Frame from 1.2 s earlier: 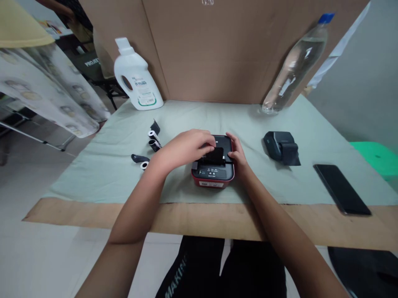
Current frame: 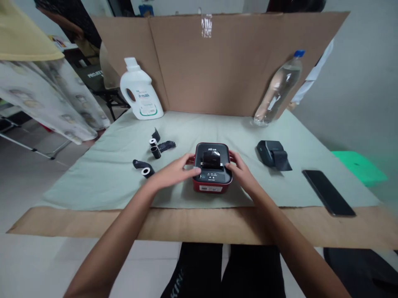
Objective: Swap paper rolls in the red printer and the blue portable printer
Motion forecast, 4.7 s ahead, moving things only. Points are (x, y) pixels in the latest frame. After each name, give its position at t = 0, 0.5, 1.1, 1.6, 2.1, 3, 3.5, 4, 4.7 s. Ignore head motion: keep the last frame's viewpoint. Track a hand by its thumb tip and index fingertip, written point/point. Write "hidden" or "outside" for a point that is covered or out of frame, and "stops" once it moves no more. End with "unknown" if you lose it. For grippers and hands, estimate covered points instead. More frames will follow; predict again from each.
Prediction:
red printer with black lid: (211, 168) (226, 152) (252, 117) (245, 127) (245, 130) stops
dark blue portable printer: (271, 154) (271, 154) (271, 154) (271, 154) (271, 154) (225, 174) (214, 176) stops
left hand: (203, 172)/(201, 157) (228, 176)/(216, 143) (249, 132)/(242, 109) (246, 141)/(240, 117) (238, 142)/(231, 133) (222, 194)/(217, 162) (210, 196)/(204, 167) (211, 195)/(205, 169) (205, 193)/(205, 170)
right hand: (224, 165)/(224, 148) (230, 175)/(228, 140) (254, 130)/(251, 112) (247, 139)/(243, 122) (255, 136)/(257, 122) (237, 154)/(229, 151) (227, 159)/(217, 154) (232, 159)/(216, 157) (233, 157)/(216, 154)

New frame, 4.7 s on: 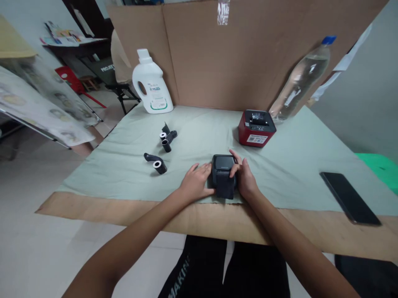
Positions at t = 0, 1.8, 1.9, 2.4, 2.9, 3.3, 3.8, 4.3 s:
right hand: (246, 155)/(227, 151) (239, 158)/(226, 161) (240, 159)/(232, 168) (241, 164)/(238, 173) (241, 160)/(233, 156) (234, 157)/(229, 155) (223, 166)/(224, 161) (226, 164)/(226, 159)

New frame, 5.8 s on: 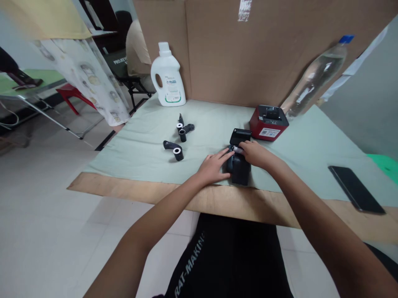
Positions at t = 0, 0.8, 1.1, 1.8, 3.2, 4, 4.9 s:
dark blue portable printer: (238, 164) (239, 162) (240, 153) (239, 156) (241, 159) stops
black paper roll with white core: (178, 154) (178, 154) (178, 154) (178, 152) (282, 146) (251, 151) (245, 146)
black paper roll with white core: (238, 151) (224, 113) (195, 131) (195, 136) stops
left hand: (230, 174)/(234, 152) (232, 175)/(233, 153) (232, 173)/(232, 155) (231, 171)/(233, 154) (229, 175)/(233, 153) (231, 167)/(225, 168) (241, 176)/(232, 180)
right hand: (243, 151)/(239, 150) (223, 117)/(221, 108) (199, 130)/(192, 126) (181, 149)/(177, 151) (299, 143)/(272, 144) (250, 142)/(249, 150) (252, 137)/(253, 152)

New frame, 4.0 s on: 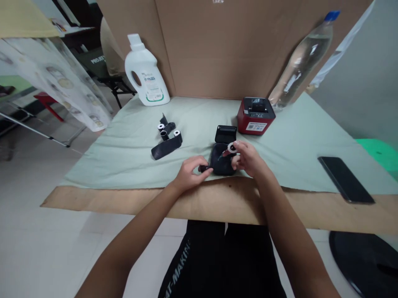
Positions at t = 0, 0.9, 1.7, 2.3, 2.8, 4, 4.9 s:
dark blue portable printer: (223, 158) (223, 158) (223, 158) (226, 158) (224, 159) (224, 162) (287, 148)
black paper roll with white core: (233, 149) (228, 144) (225, 150) hidden hidden hidden hidden
left hand: (213, 169)/(207, 170) (223, 178)/(216, 181) (225, 174)/(225, 179) (223, 158)/(225, 158) (214, 148)/(217, 143) (216, 156)/(220, 148) (218, 167)/(225, 157)
right hand: (230, 140)/(232, 149) (232, 134)/(236, 150) (226, 145)/(226, 145) (231, 138)/(233, 136) (229, 149)/(227, 144) (229, 173)/(233, 156) (277, 156)/(293, 150)

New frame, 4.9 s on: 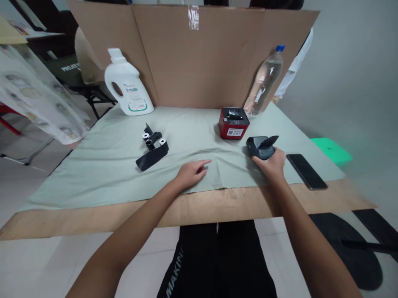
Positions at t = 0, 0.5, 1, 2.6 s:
red printer with black lid: (233, 123) (233, 123) (233, 123) (204, 154)
right hand: (254, 156)/(266, 150) (257, 155)/(271, 150) (255, 154)/(269, 147) (202, 170)/(216, 143)

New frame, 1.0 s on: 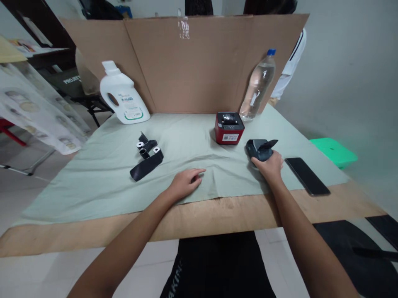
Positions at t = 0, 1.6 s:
red printer with black lid: (229, 128) (196, 163)
right hand: (251, 158)/(266, 151) (193, 180)/(209, 150)

